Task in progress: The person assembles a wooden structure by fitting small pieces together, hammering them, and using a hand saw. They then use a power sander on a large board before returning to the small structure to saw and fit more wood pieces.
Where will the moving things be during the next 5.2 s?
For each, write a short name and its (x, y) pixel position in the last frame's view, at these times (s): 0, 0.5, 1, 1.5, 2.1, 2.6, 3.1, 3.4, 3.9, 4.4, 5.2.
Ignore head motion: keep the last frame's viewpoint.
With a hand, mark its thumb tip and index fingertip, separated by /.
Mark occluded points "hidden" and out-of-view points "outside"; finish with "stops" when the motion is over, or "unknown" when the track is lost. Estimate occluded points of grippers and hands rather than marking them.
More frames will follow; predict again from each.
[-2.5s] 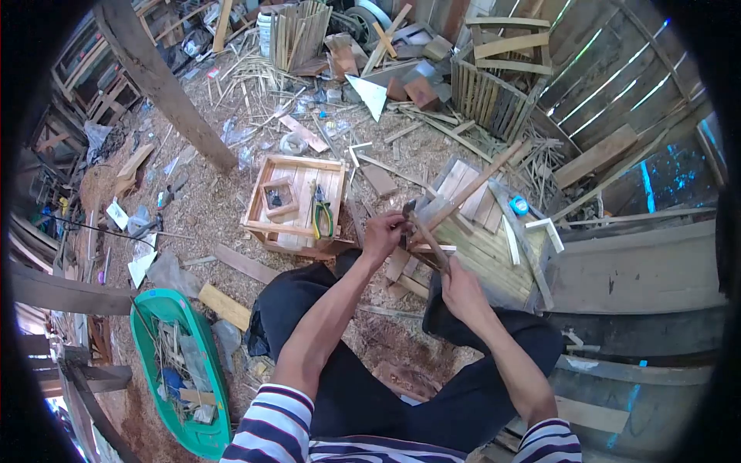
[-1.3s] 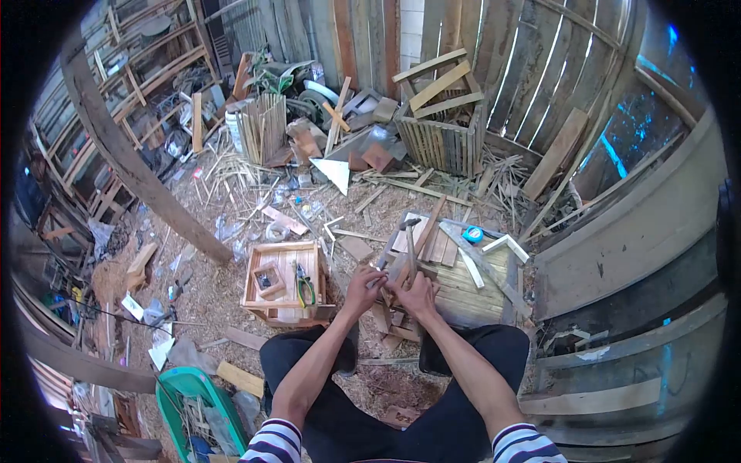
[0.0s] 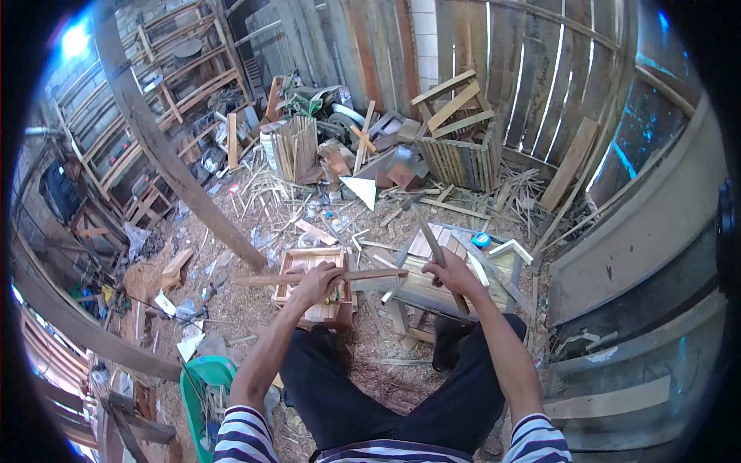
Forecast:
wooden-handled hammer: (432, 243) (392, 271) (393, 286) (394, 281) (393, 285) (395, 287) (393, 278) (395, 284) (395, 296) (393, 281) (397, 296)
wooden cross with peaked roof: (336, 277) (332, 289) (334, 288) (334, 286) (335, 291) stops
left hand: (341, 283)/(344, 274) (338, 291)/(338, 284) (342, 287)/(342, 279) (347, 284)/(341, 285) (353, 288)/(341, 288) stops
right hand: (425, 268)/(432, 267) (399, 289)/(409, 287) (405, 303)/(413, 299) (403, 304)/(411, 299) (401, 305)/(412, 304) (405, 310)/(413, 307) (402, 308)/(410, 305) (404, 310)/(411, 306) (405, 311)/(412, 306) (401, 309)/(408, 306) (406, 312)/(413, 310)

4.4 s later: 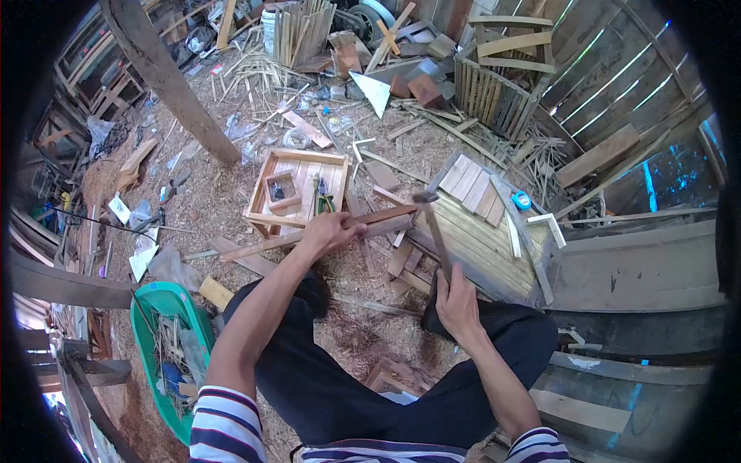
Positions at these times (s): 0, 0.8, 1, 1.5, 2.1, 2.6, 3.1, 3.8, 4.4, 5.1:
wooden-handled hammer: (438, 235) (432, 254) (447, 239) (429, 248) (443, 237) (433, 252) (444, 241) (472, 229) stops
wooden cross with peaked roof: (339, 226) (340, 227) (339, 227) (338, 228) (339, 227) (338, 227) (339, 228) (376, 210) (425, 234) (415, 229)
left hand: (365, 229)/(346, 224) (366, 230)/(346, 226) (366, 230)/(346, 228) (366, 227)/(346, 223) (366, 231)/(346, 228) (367, 228)/(347, 226) (366, 231)/(347, 227) (383, 204)/(375, 217) (418, 201)/(426, 211) (410, 186)/(402, 180)
right hand: (440, 277)/(449, 273) (440, 279)/(448, 276) (441, 276)/(448, 272) (435, 279)/(443, 272) (436, 275)/(445, 271) (438, 278)/(446, 275) (441, 275)/(448, 269) (482, 244)/(491, 237) (471, 204)/(465, 182) (482, 213)/(502, 196)

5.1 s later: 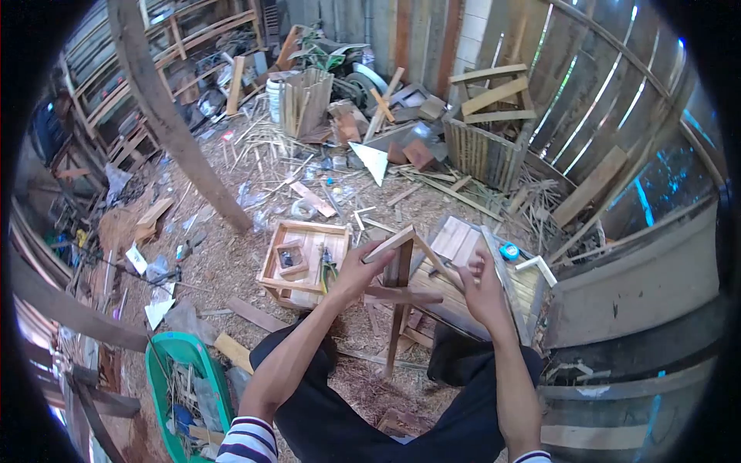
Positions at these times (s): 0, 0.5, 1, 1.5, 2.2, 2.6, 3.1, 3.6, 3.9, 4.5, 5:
wooden cross with peaked roof: (401, 289) (393, 275) (397, 272) (399, 274) (407, 279) (385, 290) (400, 287) (415, 293) (426, 293) (413, 284) (350, 281)
left hand: (392, 254)/(389, 249) (356, 233)/(361, 237) (351, 230)/(361, 230) (349, 227)/(357, 243) (361, 234)/(372, 240) (390, 265)/(385, 250) (414, 291)/(403, 266) (432, 311)/(429, 276) (428, 308)/(434, 281) (395, 297)/(405, 277) (352, 285)/(362, 270)
right hand: (456, 270)/(476, 253) (406, 309)/(410, 299) (408, 305)/(406, 302) (408, 303)/(414, 303) (414, 307)/(416, 309) (429, 333)/(436, 328) (457, 260)/(432, 275) (462, 260)/(445, 269) (468, 264)/(451, 274) (483, 254)/(466, 260) (463, 298)/(472, 287)

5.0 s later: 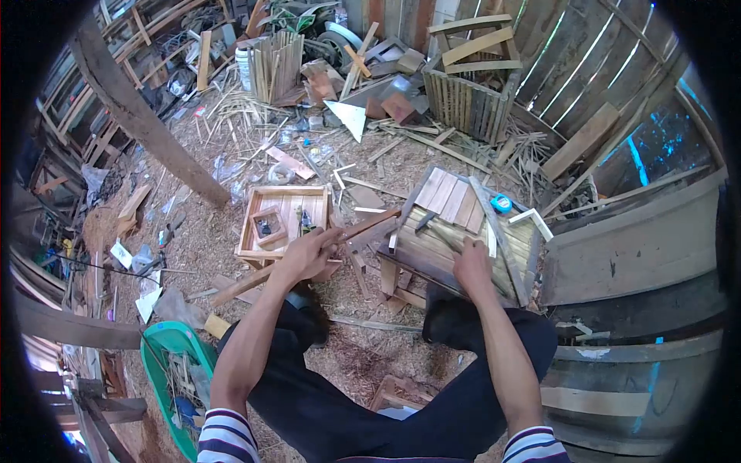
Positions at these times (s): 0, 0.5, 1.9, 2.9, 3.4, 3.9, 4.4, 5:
wooden-handled hammer: (446, 237) (429, 234) (367, 258) (359, 251) (375, 263) (363, 244) (385, 273) (374, 261)
left hand: (331, 249)/(341, 231) (337, 248)/(336, 232) (362, 253)/(345, 245) stops
right hand: (454, 255)/(463, 243) (461, 265)/(469, 258) (422, 292)/(431, 294) (419, 289)/(427, 288) (421, 293)/(429, 293) (420, 289)/(427, 285) (418, 297)/(426, 294) (420, 289)/(426, 287)

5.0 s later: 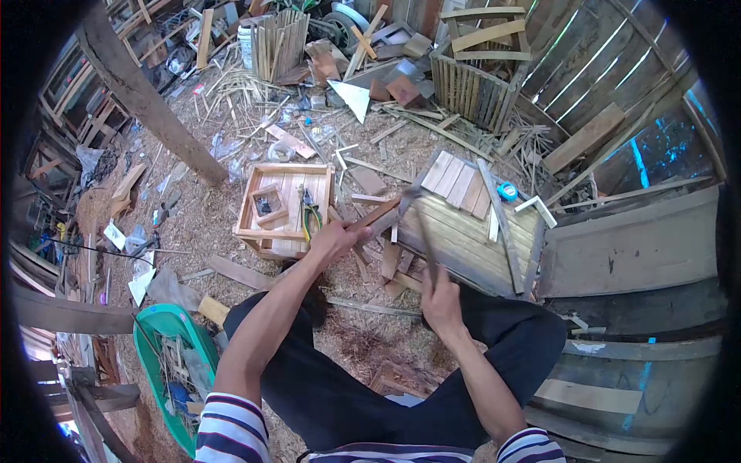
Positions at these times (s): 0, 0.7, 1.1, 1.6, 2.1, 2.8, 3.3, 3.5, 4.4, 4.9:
wooden-handled hammer: (425, 236) (442, 228) (421, 244) (422, 229) (438, 236) (450, 218) (461, 215) (461, 217) (457, 222) (457, 222)
wooden cross with peaked roof: (342, 236) (341, 234) (340, 235) (341, 235) (340, 235) (339, 233) (365, 199) (392, 201) (400, 224) (385, 214)
left hand: (371, 232)/(354, 230) (371, 232)/(353, 232) (370, 233)/(353, 230) (371, 231)/(352, 229) (372, 232)/(354, 229) (371, 230)/(353, 228) (375, 191)/(376, 192) (388, 192)/(397, 198) (381, 201)/(384, 188) (304, 160)/(335, 170)
right hand: (429, 273)/(435, 271) (431, 270)/(438, 267) (431, 275)/(436, 271) (427, 271)/(433, 268) (432, 274)/(438, 270) (447, 254)/(456, 254) (456, 215)/(455, 215) (446, 204)/(432, 201) (417, 269)/(420, 249) (404, 253)/(406, 268)

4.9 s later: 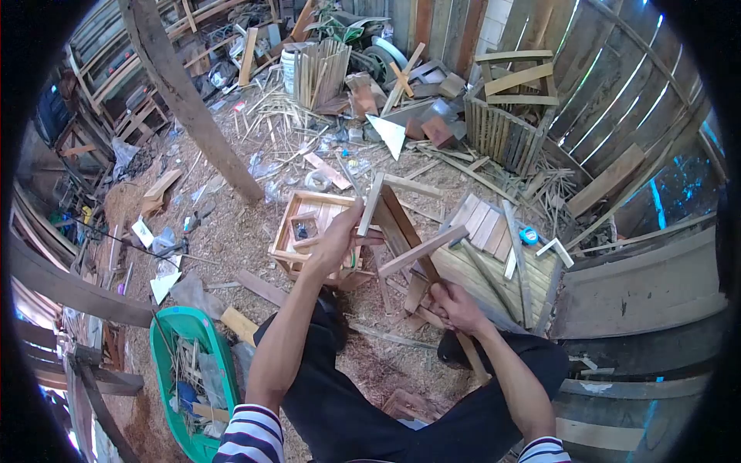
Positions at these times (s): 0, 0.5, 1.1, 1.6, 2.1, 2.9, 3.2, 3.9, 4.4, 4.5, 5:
wooden cross with peaked roof: (419, 252) (417, 262) (437, 259) (447, 243) (407, 220) (453, 277) (450, 274) (453, 269) (400, 237) (392, 242) (380, 205)
left hand: (352, 198)/(377, 209) (372, 211)/(373, 240) (370, 238)/(404, 227) (436, 279)/(436, 252) (403, 226)/(410, 240) (437, 268)/(433, 291) (431, 263)/(433, 290) (436, 261)/(436, 283) (405, 261)/(403, 238) (397, 257)/(395, 232) (384, 201)/(373, 206)
right hand: (432, 289)/(432, 302) (431, 285)/(443, 292) (441, 288)/(443, 285) (443, 281)/(433, 281) (471, 276)/(471, 279) (514, 224)/(502, 249) (514, 224)/(502, 245) (535, 225)/(515, 227) (487, 277)/(496, 268) (485, 288)/(496, 274) (489, 284)/(495, 271)

